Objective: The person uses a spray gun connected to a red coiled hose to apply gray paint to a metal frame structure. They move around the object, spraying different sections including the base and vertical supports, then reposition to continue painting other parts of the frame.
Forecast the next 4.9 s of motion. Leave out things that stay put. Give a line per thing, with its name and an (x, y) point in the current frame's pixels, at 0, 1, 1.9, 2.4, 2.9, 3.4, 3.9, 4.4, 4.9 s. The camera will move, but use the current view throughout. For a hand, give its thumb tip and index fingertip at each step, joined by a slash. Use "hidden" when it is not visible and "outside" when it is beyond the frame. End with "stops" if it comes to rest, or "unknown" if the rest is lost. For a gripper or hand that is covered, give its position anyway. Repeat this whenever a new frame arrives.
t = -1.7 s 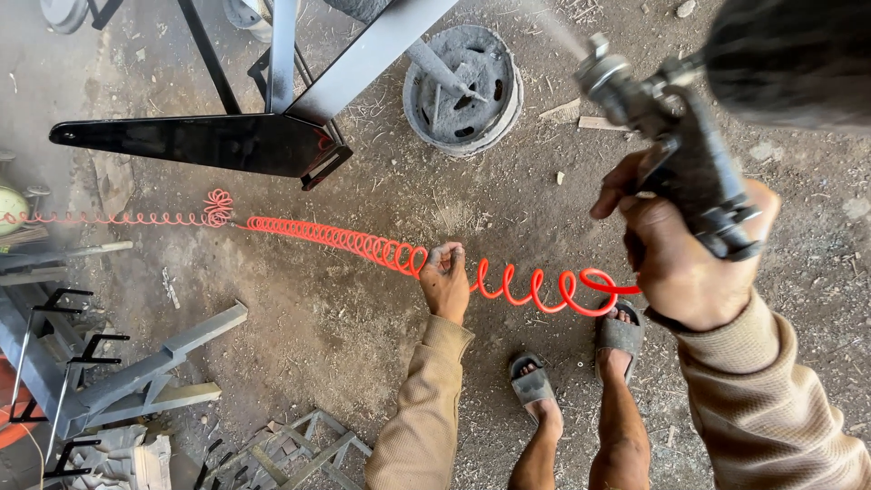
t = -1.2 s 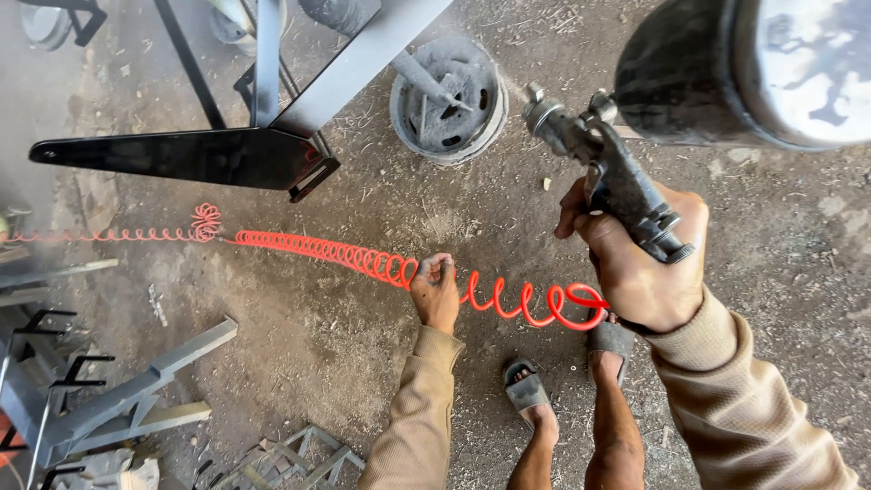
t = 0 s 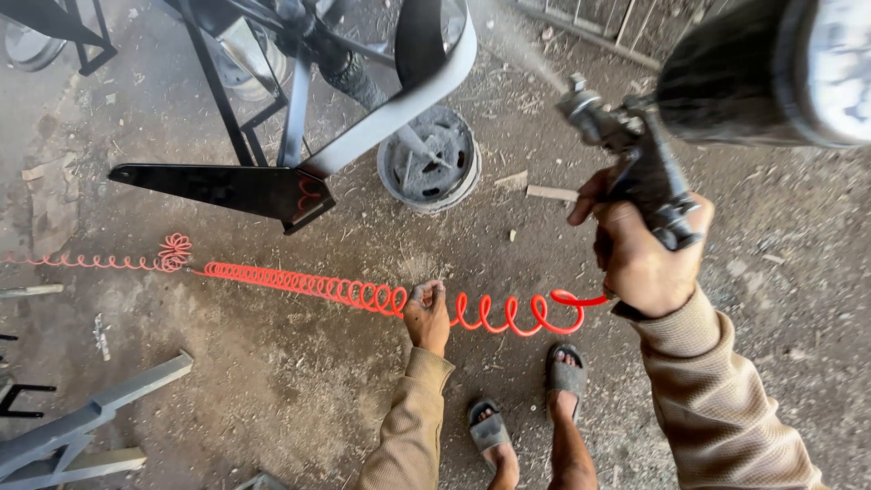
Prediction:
paint spray gun with metal cup: (653, 136) (471, 235) outside outside outside outside outside outside outside
red coiled air hose: (367, 295) (306, 346) (142, 300) (65, 278) (20, 171) outside outside outside outside
dark metal frame with curved plates: (61, 24) (61, 24) (61, 24) (61, 24) (61, 24) (61, 24) outside outside outside
left hand: (443, 287)/(441, 284) (380, 349)/(379, 344) unknown
right hand: (594, 210)/(584, 205) (375, 326)/(368, 296) unknown

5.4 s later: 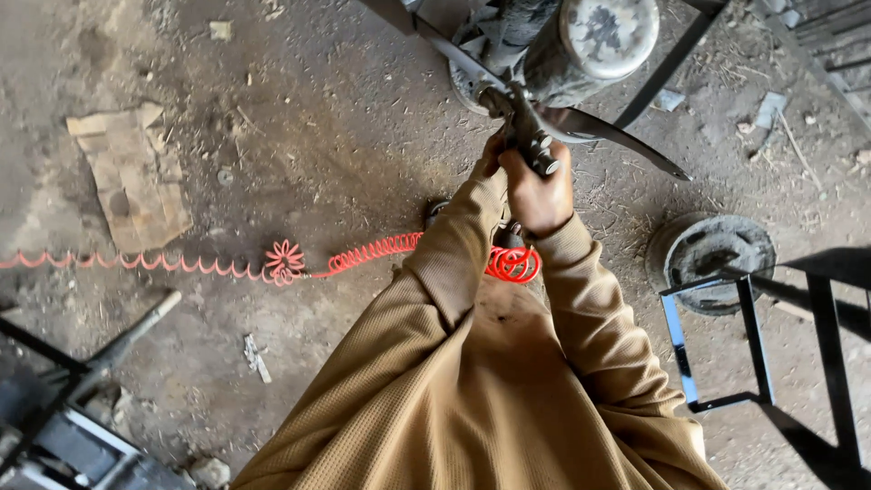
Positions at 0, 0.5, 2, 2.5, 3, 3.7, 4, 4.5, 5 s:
paint spray gun with metal cup: (544, 88) (555, 71) (730, 31) (816, 130) (801, 13) outside outside outside outside
red coiled air hose: (381, 248) (403, 259) (361, 234) (509, 236) (514, 206) (474, 197) (468, 194) (469, 192) (472, 200)
dark metal frame with curved plates: (572, 82) (606, 54) outside outside outside stops
left hand: (496, 102)/(498, 105) (521, 115)/(518, 112) (538, 131)/(564, 141) (464, 113)/(481, 132) (477, 134)/(483, 140) (569, 185)/(569, 205) (567, 194)/(554, 210) (572, 197)/(561, 208) (574, 194)/(567, 206)
right hand: (499, 153)/(486, 159) (516, 132)/(504, 135) (642, 133)/(629, 142) (716, 184)/(701, 175) (712, 61)/(700, 57) outside outside outside outside

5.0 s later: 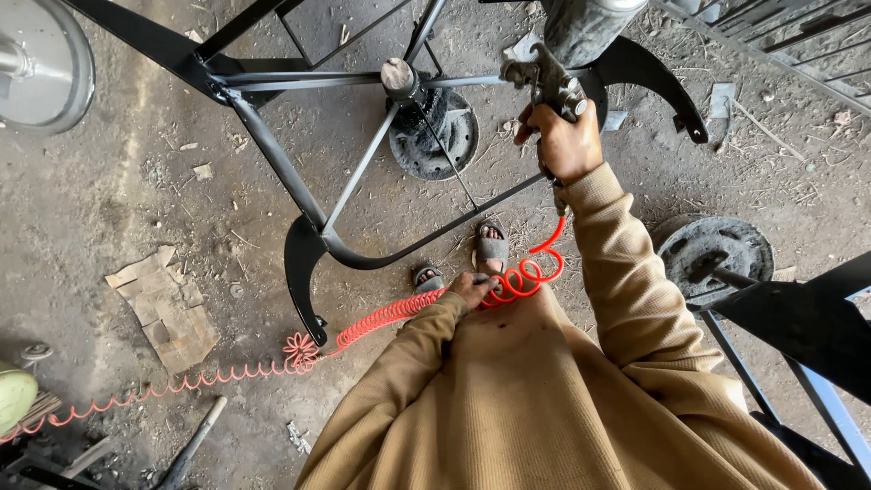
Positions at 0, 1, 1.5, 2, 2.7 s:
paint spray gun with metal cup: (558, 61) (416, 342) (414, 338) (420, 361) (449, 390)
red coiled air hose: (408, 308) (365, 374) (365, 398) (369, 392) (374, 387)
left hand: (499, 279)/(499, 287) (383, 382)/(384, 387) (375, 403)/(380, 411) (368, 382)/(363, 380) (370, 377)/(369, 379)
right hand: (533, 115)/(522, 125) (386, 370)/(375, 372) (389, 362)/(379, 361) (396, 381)/(385, 380) (413, 413)/(405, 401)

